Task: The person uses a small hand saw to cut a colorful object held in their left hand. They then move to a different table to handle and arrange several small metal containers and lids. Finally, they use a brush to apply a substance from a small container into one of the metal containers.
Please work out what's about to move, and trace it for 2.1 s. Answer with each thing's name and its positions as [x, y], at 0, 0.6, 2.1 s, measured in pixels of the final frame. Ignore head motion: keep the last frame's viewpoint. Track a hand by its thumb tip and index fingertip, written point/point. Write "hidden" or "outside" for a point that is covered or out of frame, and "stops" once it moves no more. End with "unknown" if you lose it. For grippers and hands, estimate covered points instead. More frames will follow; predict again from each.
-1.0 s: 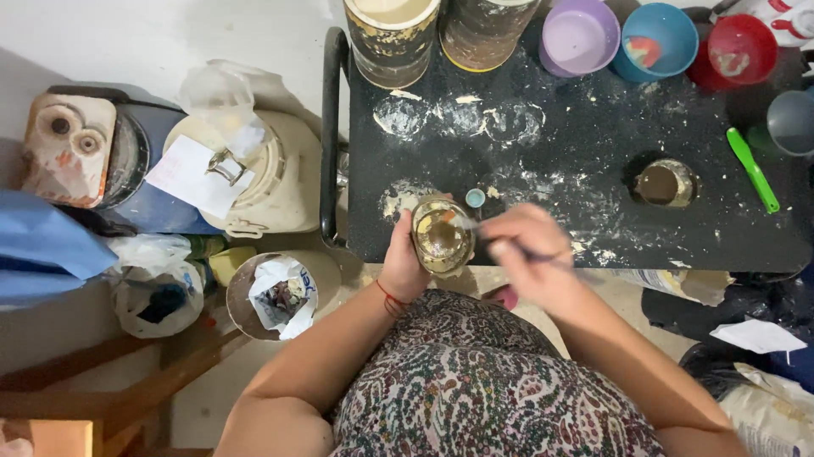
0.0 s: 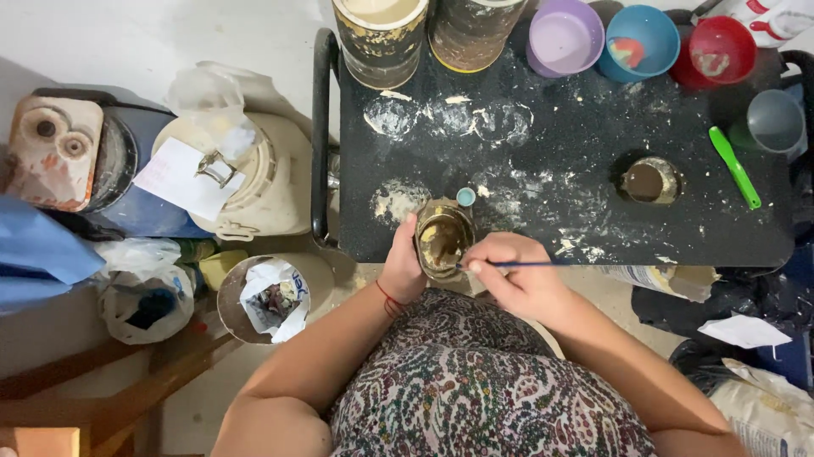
thin dark blue paintbrush: [501, 264] [519, 277] [501, 279]
right hand: [474, 257]/[472, 264] [476, 273]/[471, 284] [475, 260]/[472, 265]

